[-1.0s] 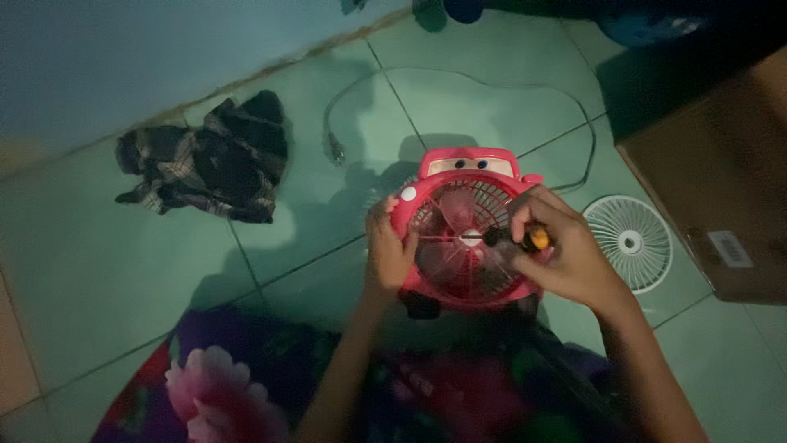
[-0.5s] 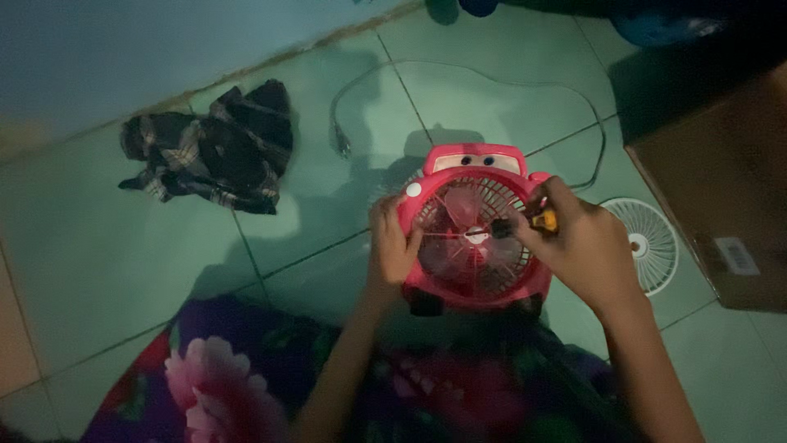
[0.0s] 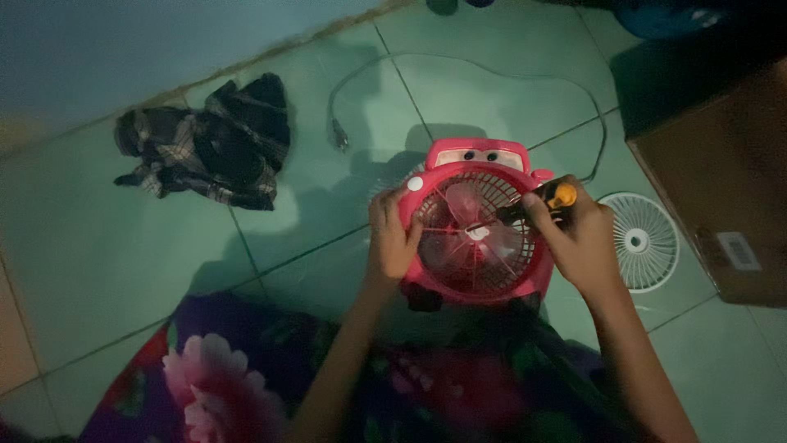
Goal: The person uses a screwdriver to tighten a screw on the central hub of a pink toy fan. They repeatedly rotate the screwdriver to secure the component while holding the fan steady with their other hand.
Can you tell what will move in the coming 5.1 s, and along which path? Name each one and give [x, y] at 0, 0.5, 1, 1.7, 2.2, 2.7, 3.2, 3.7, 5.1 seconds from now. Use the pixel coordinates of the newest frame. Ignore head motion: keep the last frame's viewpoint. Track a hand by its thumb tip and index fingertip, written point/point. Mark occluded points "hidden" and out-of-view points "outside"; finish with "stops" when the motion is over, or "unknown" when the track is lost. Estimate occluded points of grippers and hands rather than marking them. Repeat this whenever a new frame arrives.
black and yellow screwdriver: [530, 209] [521, 218] [512, 222] [495, 225] [506, 223] [502, 229] [507, 213] [512, 198] [604, 244]
left hand: [418, 216]/[404, 185] [418, 218]/[400, 185] [416, 218]/[399, 187] [418, 217]/[402, 192] [419, 222]/[394, 187] [416, 223]/[397, 192] [417, 223]/[404, 195] [419, 220]/[403, 194] [489, 243]/[482, 224]
right hand: [526, 198]/[543, 203] [516, 226]/[524, 200] [502, 240]/[510, 214] [499, 250]/[490, 210] [490, 242]/[503, 200] [532, 251]/[505, 219] [514, 216]/[527, 185] [487, 205]/[508, 202] [616, 216]/[600, 231]

